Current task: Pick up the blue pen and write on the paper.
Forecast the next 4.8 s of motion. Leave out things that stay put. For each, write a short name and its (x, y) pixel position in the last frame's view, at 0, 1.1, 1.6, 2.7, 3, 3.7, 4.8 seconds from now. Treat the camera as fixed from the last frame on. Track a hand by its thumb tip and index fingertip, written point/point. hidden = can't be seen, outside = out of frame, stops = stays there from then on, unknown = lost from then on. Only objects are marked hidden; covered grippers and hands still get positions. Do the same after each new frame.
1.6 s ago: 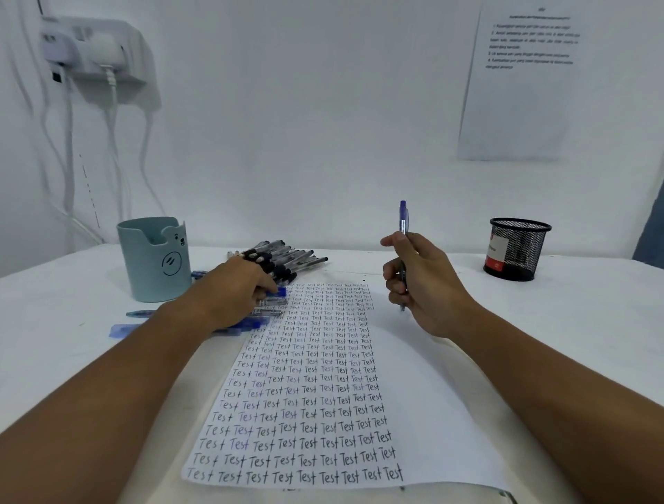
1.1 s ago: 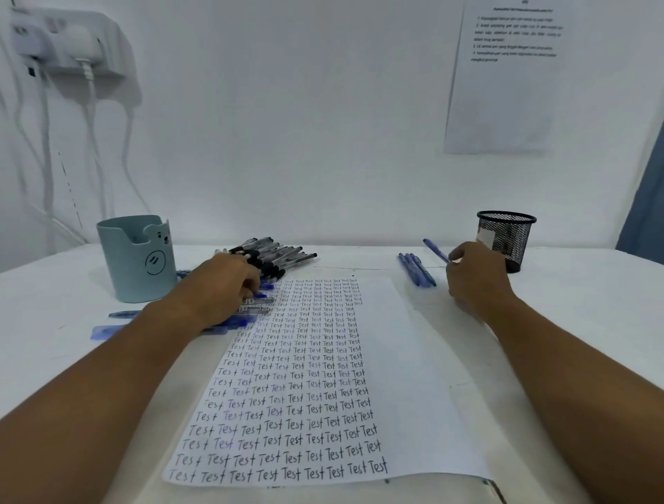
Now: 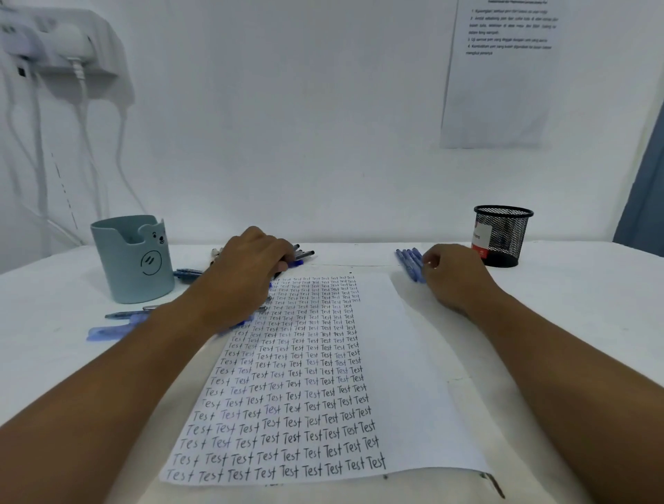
blue click pen: (287, 265) (322, 256) (334, 252) (397, 249) (387, 254) stops
left hand: (281, 257)/(290, 263) (306, 271)/(308, 257) (327, 275)/(316, 261) (327, 324)/(334, 302) stops
right hand: (433, 261)/(427, 266) (364, 241)/(358, 244) (353, 235)/(347, 234) (390, 238)/(398, 242) (358, 279)/(369, 265) (359, 287)/(367, 272) (366, 290)/(373, 270)

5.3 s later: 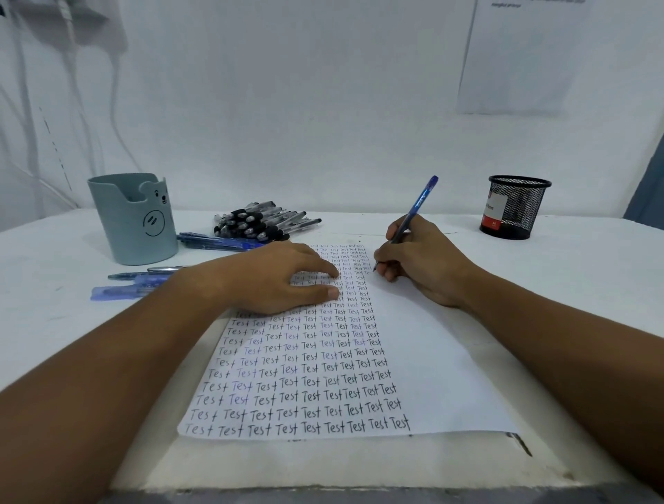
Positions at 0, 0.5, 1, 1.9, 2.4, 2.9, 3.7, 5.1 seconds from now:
blue click pen: (407, 222) (404, 225) (403, 207) (401, 214) (456, 208) (444, 233) (441, 234) hidden
blue click pen: hidden hidden hidden hidden hidden (254, 260) (283, 238) (345, 219)
left hand: (340, 290)/(346, 274) (334, 272)/(335, 261) (238, 237)/(260, 236) (251, 242)/(268, 240) (239, 244)/(263, 236) (236, 247)/(252, 251) (268, 231)/(289, 226) (319, 229)/(318, 234)
right hand: (379, 257)/(389, 236) (378, 257)/(388, 238) (393, 193)/(383, 219) (394, 189)/(381, 203) (458, 222)/(451, 231) (459, 232)/(457, 249) (461, 245)/(451, 250) (384, 197)/(381, 193)

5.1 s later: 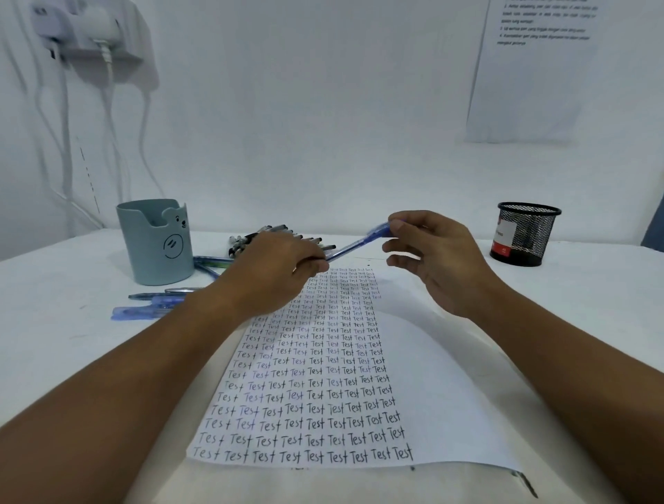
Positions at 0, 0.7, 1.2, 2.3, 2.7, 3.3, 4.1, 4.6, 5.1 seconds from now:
blue click pen: (354, 245) (457, 265) (420, 246) (409, 255) (411, 252) (416, 253) (422, 251) (419, 241) (419, 242)
left hand: (328, 255)/(328, 259) (327, 285)/(338, 282) (344, 307)/(350, 299) (343, 309)/(350, 301) (343, 311)/(350, 301) (342, 309)/(349, 300) (323, 282)/(331, 278) (215, 262)/(244, 262) (209, 273)/(234, 276)
right hand: (391, 226)/(388, 222) (449, 220)/(450, 216) (406, 241)/(420, 240) (381, 285)/(390, 267) (382, 288)/(391, 269) (388, 287)/(399, 265) (391, 281)/(405, 262) (402, 231)/(393, 240) (410, 218)/(401, 228)

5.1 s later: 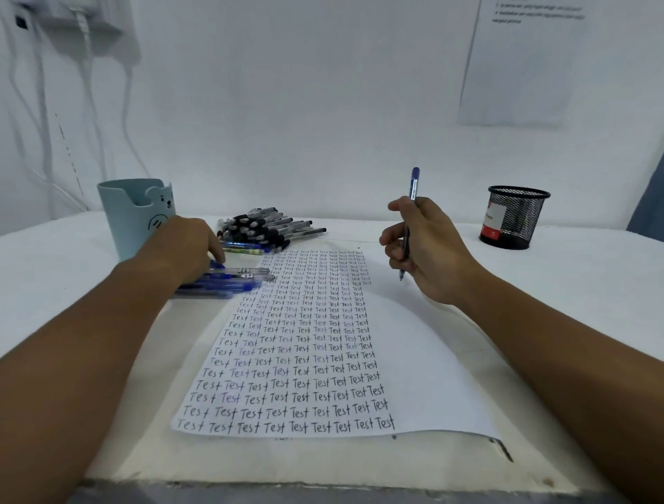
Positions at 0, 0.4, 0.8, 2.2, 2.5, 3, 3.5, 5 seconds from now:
blue click pen: (409, 223) (428, 213) (449, 234) hidden hidden hidden hidden hidden
blue click pen: hidden (244, 250) (267, 237) (306, 237) (319, 241) (331, 233) (351, 222) (402, 238)
left hand: (198, 255)/(223, 258) (226, 243)/(246, 237) (257, 232)/(271, 228) (305, 238)/(318, 226) (316, 242)/(323, 231) (311, 242)/(320, 227) (321, 245)/(324, 234) (341, 316)/(347, 276)
right hand: (401, 200)/(391, 210) (414, 213)/(410, 225) (461, 237)/(457, 231) (398, 244)/(401, 228) (347, 249)/(342, 236) (373, 224)/(366, 225) (372, 208)/(362, 205) (375, 278)/(383, 253)

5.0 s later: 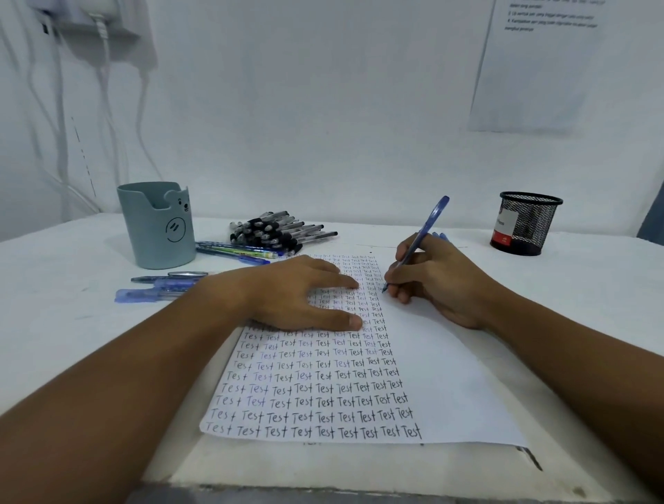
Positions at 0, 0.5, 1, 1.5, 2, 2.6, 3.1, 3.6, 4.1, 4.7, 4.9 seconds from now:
blue click pen: (417, 242) (415, 245) (414, 240) (416, 242) (418, 238) (427, 240) (422, 232) (419, 225) (442, 222) (448, 242) (447, 243)
blue click pen: hidden hidden hidden hidden hidden hidden hidden (255, 261) (256, 262) (275, 262) (273, 265)
left hand: (359, 320)/(362, 280) (358, 319)/(360, 281) (360, 318)/(360, 281) (356, 314)/(352, 279) (353, 310)/(346, 277) (353, 312)/(348, 280) (278, 238)/(292, 241) (235, 249)/(258, 248) (238, 254)/(260, 249) (269, 249)/(273, 256) (261, 256)/(279, 255)
right hand: (389, 282)/(398, 257) (386, 281)/(394, 260) (388, 282)/(394, 259) (390, 284)/(397, 259) (389, 278)/(398, 258) (396, 269)/(412, 253) (407, 217)/(398, 226) (410, 198)/(395, 222) (451, 233)/(446, 228) (453, 242)/(449, 260) (453, 247)/(440, 242)

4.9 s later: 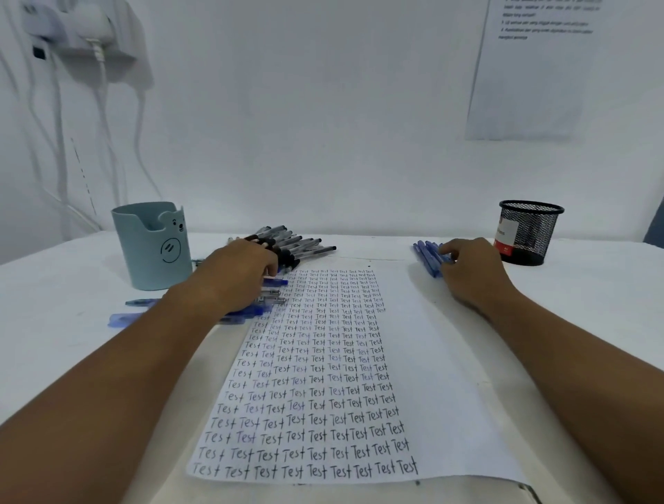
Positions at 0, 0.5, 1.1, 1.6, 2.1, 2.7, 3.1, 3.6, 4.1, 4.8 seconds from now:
blue click pen: (270, 283) (271, 282) (317, 265) (333, 265) (360, 244) (455, 265) (458, 264) (416, 252) (418, 262) (413, 264)
left hand: (257, 274)/(276, 272) (261, 274)/(274, 271) (314, 265)/(321, 260) (331, 266)/(335, 253) (335, 264)/(326, 264) (343, 299)/(345, 291) (340, 306)/(346, 297) (341, 309)/(349, 299) (346, 314)/(357, 302) (347, 315)/(358, 304)
right hand: (452, 259)/(440, 254) (456, 261)/(443, 255) (370, 265)/(363, 254) (361, 256)/(354, 254) (378, 235)/(371, 229) (462, 227)/(463, 210) (463, 235)/(469, 210) (389, 260)/(410, 247) (387, 295)/(402, 272) (385, 304)/(396, 281)

